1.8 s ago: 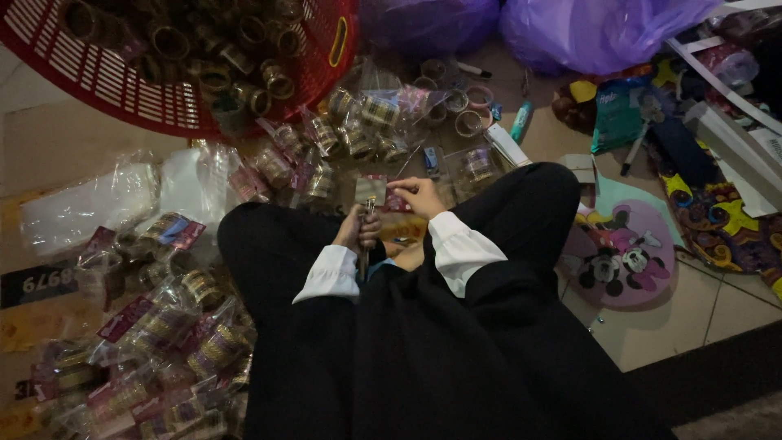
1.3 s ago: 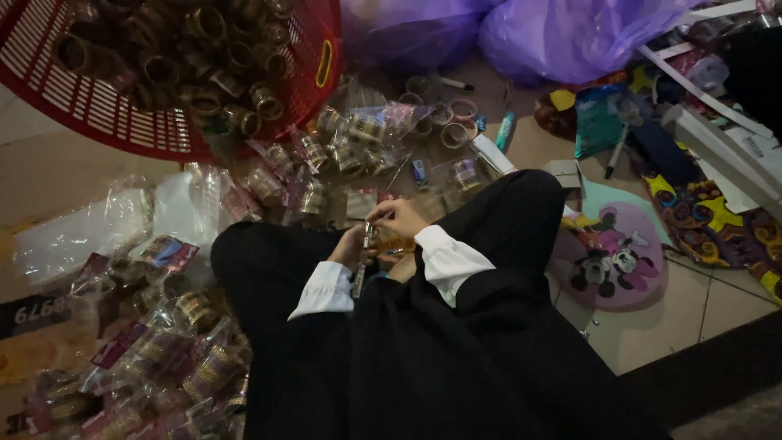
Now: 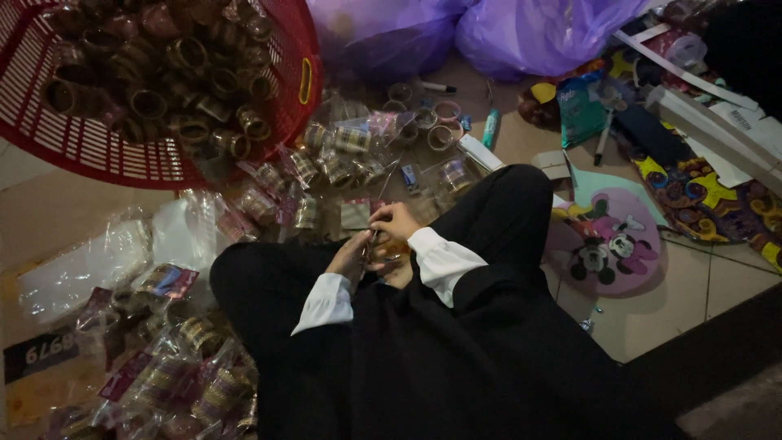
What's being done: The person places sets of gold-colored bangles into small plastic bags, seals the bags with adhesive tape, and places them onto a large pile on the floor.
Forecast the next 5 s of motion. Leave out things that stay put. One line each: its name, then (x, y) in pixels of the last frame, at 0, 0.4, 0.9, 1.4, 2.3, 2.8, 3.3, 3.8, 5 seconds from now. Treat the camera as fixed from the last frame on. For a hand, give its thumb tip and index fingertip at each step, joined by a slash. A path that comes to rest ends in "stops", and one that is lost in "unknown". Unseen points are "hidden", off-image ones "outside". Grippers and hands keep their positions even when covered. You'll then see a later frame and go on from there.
small metal stapler: (368, 252) (368, 244) (364, 253) (353, 261) stops
left hand: (374, 229)/(371, 244) (368, 231)/(369, 240) (368, 242)/(369, 232) (351, 229)/(371, 226) (356, 227)/(375, 229) (361, 230)/(368, 242) (362, 231)/(369, 240) (356, 228)/(359, 243) (354, 232)/(356, 242)
right hand: (371, 226)/(368, 220) (367, 229)/(365, 223) (368, 227)/(366, 222) (366, 240)/(360, 236) (366, 241)/(362, 238) (366, 247)/(360, 243) (368, 246)/(360, 245) (364, 252)/(360, 245) (360, 247)/(359, 237)

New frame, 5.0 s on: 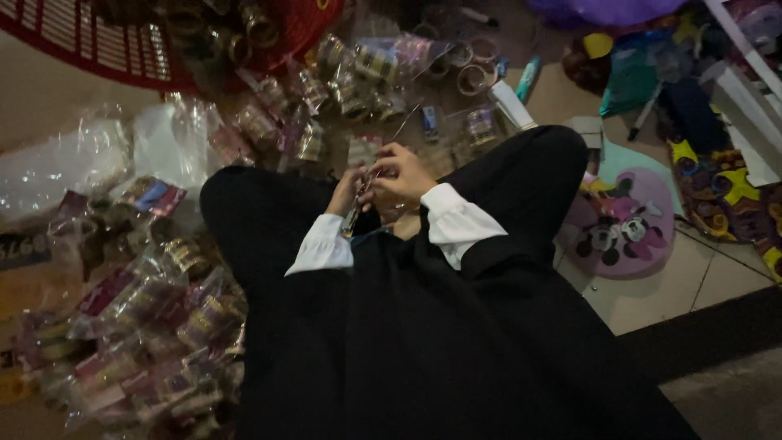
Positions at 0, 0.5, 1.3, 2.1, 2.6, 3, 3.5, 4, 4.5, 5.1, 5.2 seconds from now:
small metal stapler: (358, 202) (365, 206) (379, 210) (369, 182) (368, 200) (364, 193) (368, 194) (364, 197) (367, 202) stops
right hand: (372, 183)/(372, 172) (372, 186)/(378, 178) (371, 185)/(371, 177) (376, 182)/(378, 175) (372, 177)/(377, 172) (370, 183)/(372, 176) (370, 174)/(372, 169) (367, 178)/(371, 172) (376, 167)/(378, 166) stops

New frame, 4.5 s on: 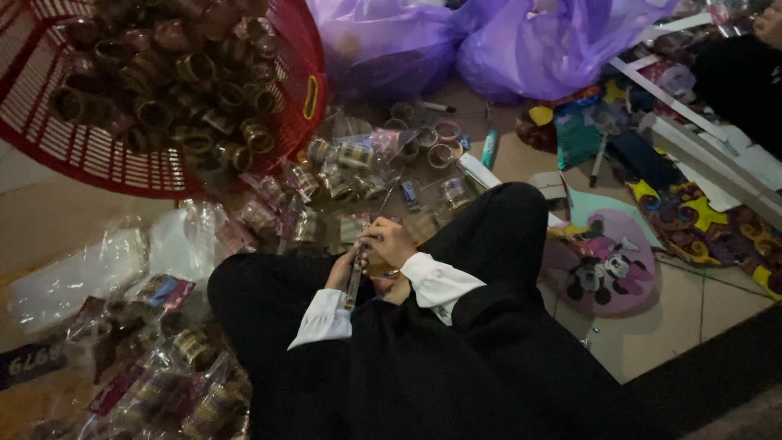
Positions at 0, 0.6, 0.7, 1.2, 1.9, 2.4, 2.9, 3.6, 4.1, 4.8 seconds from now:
small metal stapler: (357, 271) (360, 274) (360, 273) (362, 275) (355, 253) (340, 245) (342, 240) (352, 234) (358, 230) (364, 237)
left hand: (360, 242)/(366, 255) (366, 245)/(370, 254) (366, 244)/(369, 252) (366, 246)/(370, 249) (334, 239)/(337, 239) (330, 231)/(329, 230) (344, 238)/(330, 225) (342, 234)/(341, 226) (340, 246)/(339, 227) (338, 252)/(334, 235)
right hand: (360, 239)/(363, 238) (364, 241)/(364, 237) (363, 241)/(363, 236) (368, 242)/(367, 226) (358, 253)/(350, 234) (348, 250)/(357, 245) (351, 248)/(354, 234) (357, 237)/(357, 226) (375, 226)/(373, 218) (375, 246)/(379, 247)

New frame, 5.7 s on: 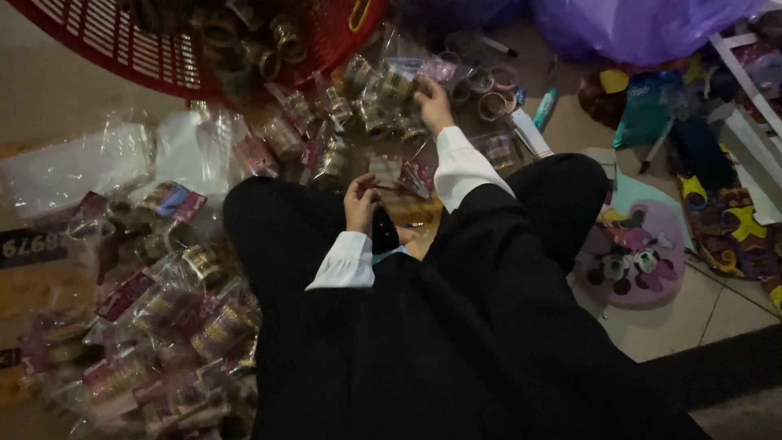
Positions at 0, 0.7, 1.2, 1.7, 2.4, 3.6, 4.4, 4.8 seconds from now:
clear bag of gold bangles: (397, 86) (400, 80) (396, 82) (405, 90) (407, 198) (398, 204) (389, 187) (389, 189)
left hand: (375, 191)/(372, 175) (385, 187)/(381, 173) (387, 184)/(383, 172) (383, 187)/(379, 175) (363, 178)/(374, 176) (384, 187)/(382, 190) (377, 183)/(368, 178) (380, 182)/(369, 178)
right hand: (416, 93)/(417, 74) (408, 88)/(411, 77) (417, 80)/(452, 73) (428, 72)/(424, 75) (432, 158)/(414, 162) (405, 177)/(406, 177) stops

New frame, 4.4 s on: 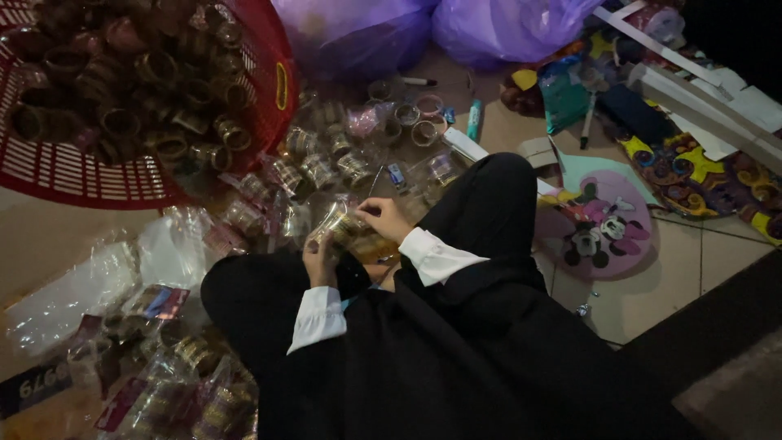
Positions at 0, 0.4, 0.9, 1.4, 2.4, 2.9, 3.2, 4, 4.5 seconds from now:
clear bag of gold bangles: (346, 227) (346, 229) (346, 233) (352, 239) (355, 249) (356, 248) (359, 252) (355, 253) (353, 257)
left hand: (332, 227)/(324, 225) (334, 226)/(326, 225) (334, 226)/(328, 225) (338, 231)/(334, 229) (325, 234)/(324, 226) (316, 237)/(320, 227) (320, 241)/(326, 236) (331, 235)/(317, 230) (327, 240)/(321, 235)
right hand: (355, 211)/(356, 212) (354, 213)/(355, 213) (360, 211)/(361, 215) (360, 202)/(358, 209) (362, 207)/(351, 206) (363, 213)/(349, 209) (370, 215)/(356, 218) (360, 220)/(351, 212) (362, 230)/(351, 227)

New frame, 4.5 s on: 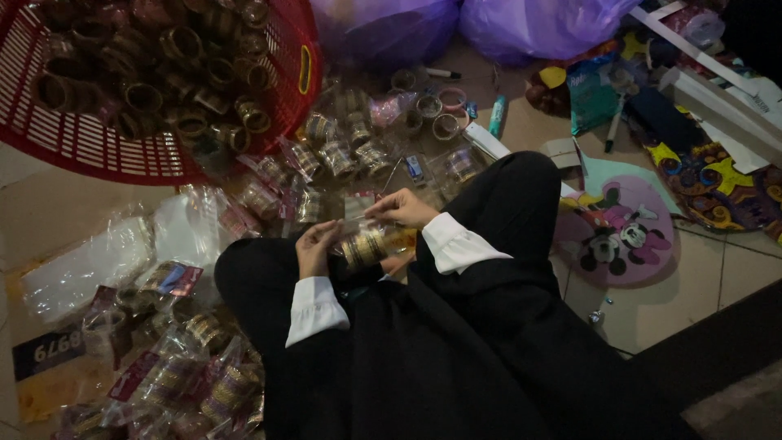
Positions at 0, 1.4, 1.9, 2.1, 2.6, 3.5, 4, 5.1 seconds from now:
clear bag of gold bangles: (364, 246) (371, 237) (329, 218) (324, 217) (324, 219) (329, 217) (333, 221) (353, 240)
left hand: (339, 227)/(333, 222) (364, 223)/(358, 224) (307, 211)/(310, 213) (302, 207)/(306, 207) (301, 209)/(302, 209) (305, 213)/(306, 211) (308, 216)/(309, 215) (336, 223)/(334, 224)
right hand: (374, 219)/(364, 216) (362, 218)/(364, 215) (409, 162)/(410, 158) (415, 179)/(407, 172) (398, 192)/(398, 188) (392, 206)/(391, 193) (394, 204)/(396, 202) (384, 204)/(378, 187)

